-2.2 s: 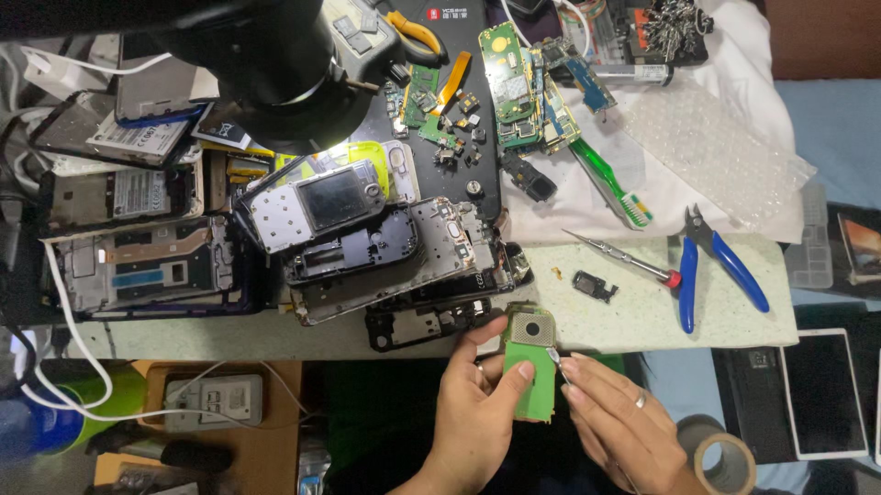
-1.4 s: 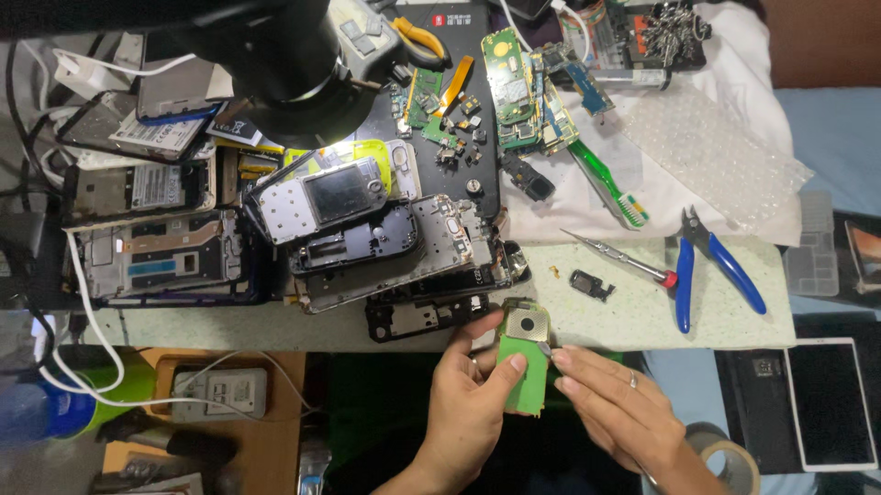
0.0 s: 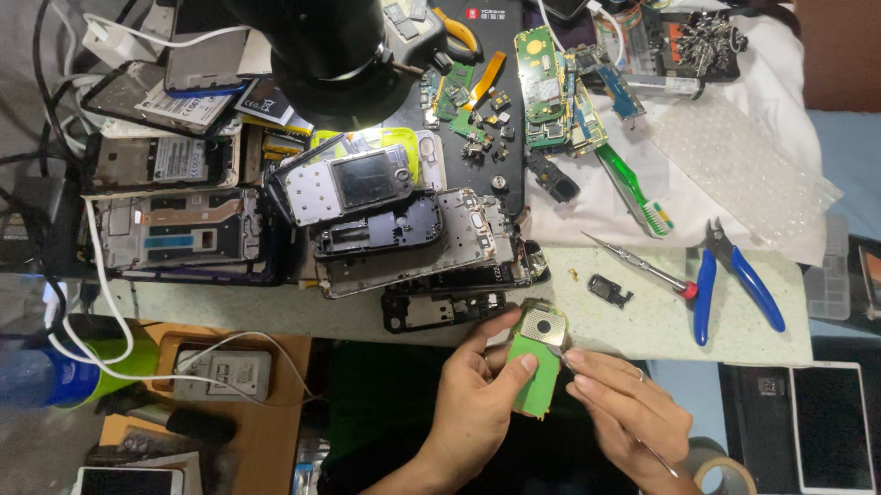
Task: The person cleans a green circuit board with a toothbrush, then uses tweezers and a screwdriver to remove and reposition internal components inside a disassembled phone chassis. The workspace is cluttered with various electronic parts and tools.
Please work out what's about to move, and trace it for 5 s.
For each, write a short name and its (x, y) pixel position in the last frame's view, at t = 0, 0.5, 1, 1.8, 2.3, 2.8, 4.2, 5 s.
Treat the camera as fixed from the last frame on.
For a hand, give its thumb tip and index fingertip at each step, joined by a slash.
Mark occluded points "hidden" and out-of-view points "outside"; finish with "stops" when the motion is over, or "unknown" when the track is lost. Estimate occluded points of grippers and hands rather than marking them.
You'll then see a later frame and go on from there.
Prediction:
square metal shield with round hole: (544, 327) (546, 328) (544, 328) (546, 328) (545, 331) (543, 330) (572, 283) (576, 286)
thin silver blade tool: (619, 419) (633, 398) (605, 401) (597, 404) (583, 407) (594, 401) (624, 395) (610, 284)
left hand: (528, 357)/(523, 315) (532, 359)/(524, 317) (530, 358)/(524, 315) (526, 345)/(528, 315) (520, 337)/(526, 319) (515, 340)/(526, 316) (518, 343)/(528, 323) (521, 343)/(534, 323)
right hand: (569, 384)/(583, 370) (583, 378)/(585, 361) (558, 377)/(573, 363) (576, 387)/(569, 365) (571, 388)/(563, 373) (575, 388)/(567, 369) (612, 391)/(605, 366) (584, 297)/(595, 269)

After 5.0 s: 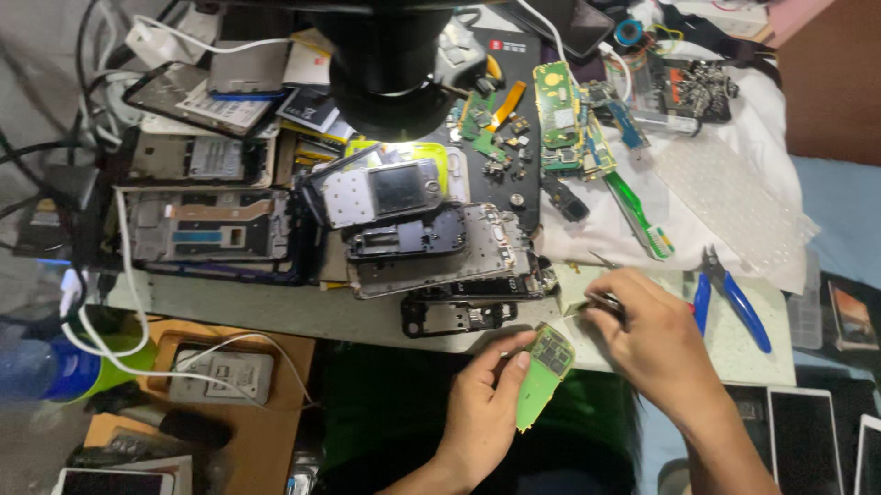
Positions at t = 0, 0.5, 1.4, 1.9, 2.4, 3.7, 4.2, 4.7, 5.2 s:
green circuit board: (542, 375) (547, 368) (554, 362) (547, 360) (549, 363) (535, 353) (531, 351) (529, 350) (527, 345)
square metal shield with round hole: (577, 305) (461, 234) (410, 211) stops
thin silver blade tool: (610, 304) (536, 224) (633, 358) (624, 349) (620, 346) (627, 357) (615, 346) (601, 280) (619, 297)
green toothbrush: (632, 206) (632, 206) (632, 206) (632, 206) (632, 206) (632, 206) (632, 206) (632, 206) (657, 204)
left hand: (526, 356)/(536, 339) (527, 352)/(537, 331) (547, 371)/(541, 318) (543, 370)/(532, 316) (543, 373)/(543, 322) (504, 356)/(497, 320) (527, 379)/(499, 318) (531, 385)/(498, 330) (530, 379)/(499, 330)
right hand: (585, 315)/(596, 290) (486, 236)/(482, 224) (602, 357)/(585, 338) (587, 349)/(575, 330) (582, 344)/(576, 339) (593, 351)/(580, 371) (596, 345)/(579, 368) (601, 291)/(608, 272) (699, 258)/(704, 250)

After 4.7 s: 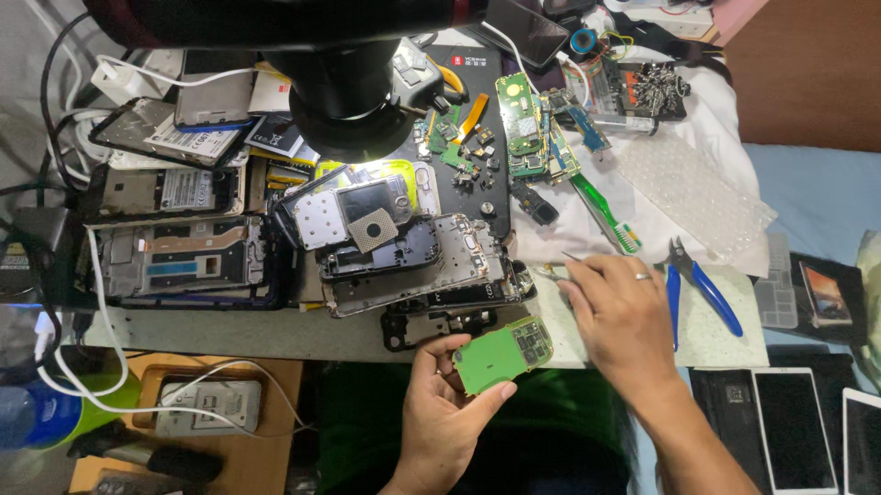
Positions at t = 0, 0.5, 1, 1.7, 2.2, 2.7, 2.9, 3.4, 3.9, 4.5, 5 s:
thin silver blade tool: (566, 279) (583, 293) stops
green toothbrush: (599, 206) (610, 203) (676, 314) (571, 365) (569, 379) (606, 365) (567, 356) (572, 346) (551, 369) (559, 360) (551, 363)
right hand: (566, 290)/(570, 271) (654, 250)/(658, 242) (726, 314)/(736, 298) (576, 381)/(577, 347) (574, 392)/(576, 371) (611, 385)/(606, 373) (576, 369)/(573, 355) (582, 366)/(581, 358) (563, 389)/(568, 377) (572, 381)/(581, 374) (562, 384)/(576, 376)

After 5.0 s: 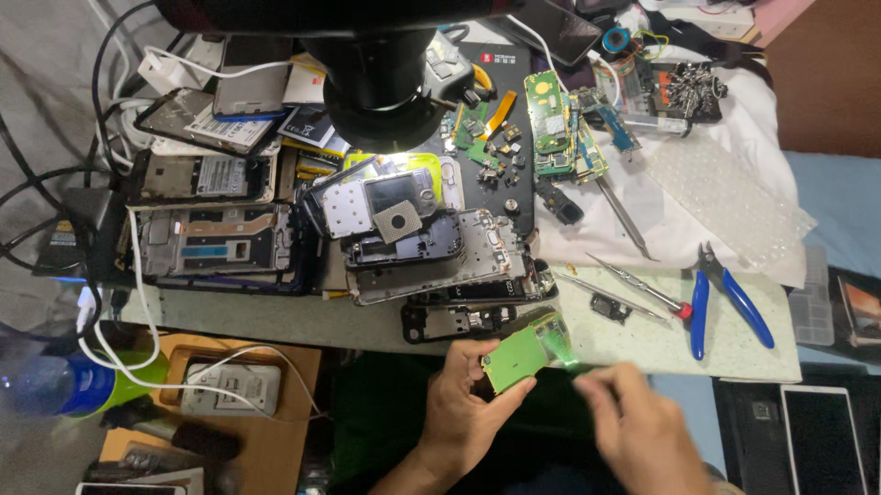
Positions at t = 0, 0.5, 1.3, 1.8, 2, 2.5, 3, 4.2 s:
green circuit board: (526, 352) (525, 353) (538, 353) (540, 363) (554, 377) (557, 360) (545, 363) (521, 373)
green toothbrush: (573, 364) (567, 371) (588, 348) (605, 342) (605, 347) (619, 353) (594, 363) (599, 360)
left hand: (527, 383)/(496, 346) (534, 381)/(499, 343) (516, 356)/(536, 353) (512, 358)/(537, 361) (531, 381)/(546, 379) (513, 373)/(523, 363) (540, 396)/(534, 316) (525, 405)/(516, 339)
right hand: (583, 386)/(599, 379) (582, 393)/(595, 383) (584, 362)/(590, 325) (614, 358)/(625, 343) (593, 372)/(595, 349) (601, 373)/(601, 367) (585, 375)/(572, 376) (611, 376)/(615, 364)

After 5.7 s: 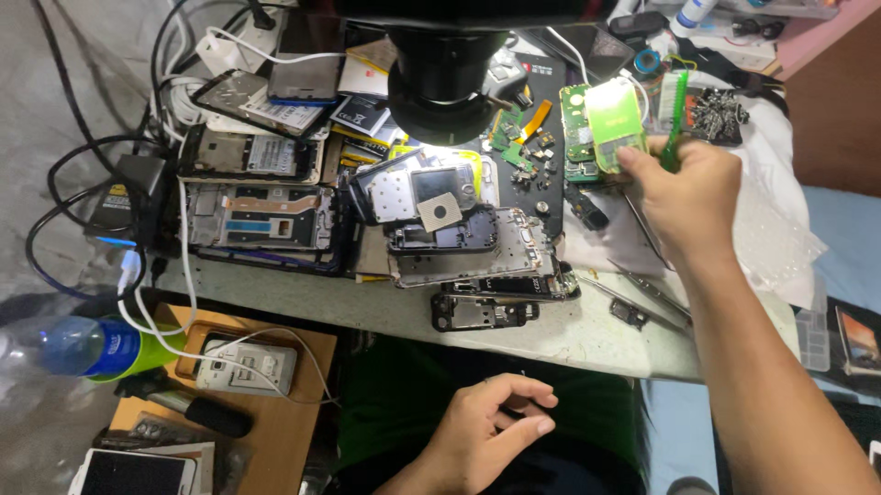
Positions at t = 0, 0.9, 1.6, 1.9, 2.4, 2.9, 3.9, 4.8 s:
green circuit board: (615, 127) (555, 124) stops
green toothbrush: (672, 143) (700, 202) (656, 201) (666, 214) stops
phone chassis with orange flex cable and blue strip: (259, 221) (259, 221) (259, 221) (249, 213) (244, 223) (238, 226) (606, 332) (609, 335)
left hand: (541, 427)/(546, 397) (520, 416)/(523, 390) (261, 283)/(265, 254) (261, 256)/(268, 230) (254, 279)/(252, 250) (242, 278)/(233, 261) (582, 377)/(581, 341) (580, 370)/(591, 330)
right hand: (624, 153)/(628, 148) (714, 222)/(712, 190) (654, 235)/(658, 212) (649, 270)/(651, 250) (600, 310)/(610, 281) (567, 327)/(578, 297) (640, 389)/(640, 358) (617, 401)/(626, 362)

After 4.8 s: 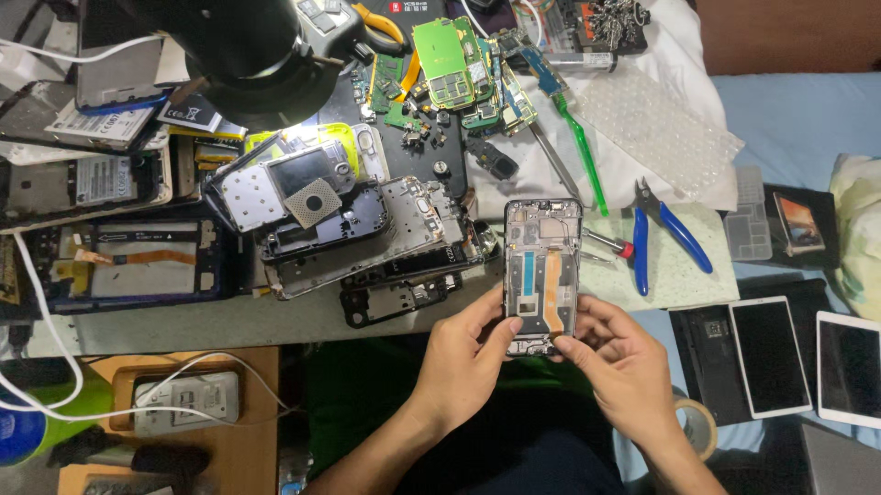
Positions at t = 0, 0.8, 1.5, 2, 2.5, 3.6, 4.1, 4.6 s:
phone chassis with orange flex cable and blue strip: (541, 279) (546, 291) (515, 315) (522, 342) (519, 339) (511, 345) stops
curved metal tweezers: (553, 158) (553, 158) (553, 158) (563, 161) (567, 161) (625, 337) (602, 372) (606, 364)
left hand: (515, 324)/(522, 278) (540, 350)/(534, 301) (502, 331)/(494, 276) (508, 343)/(503, 304) (498, 331)/(501, 307) stops
right hand: (563, 342)/(569, 299) (565, 341)/(554, 313) (581, 337)/(574, 318) (589, 186)/(592, 166) (583, 208)/(581, 182) (564, 333)/(563, 317) (547, 340)/(552, 326) (549, 340)/(553, 326)

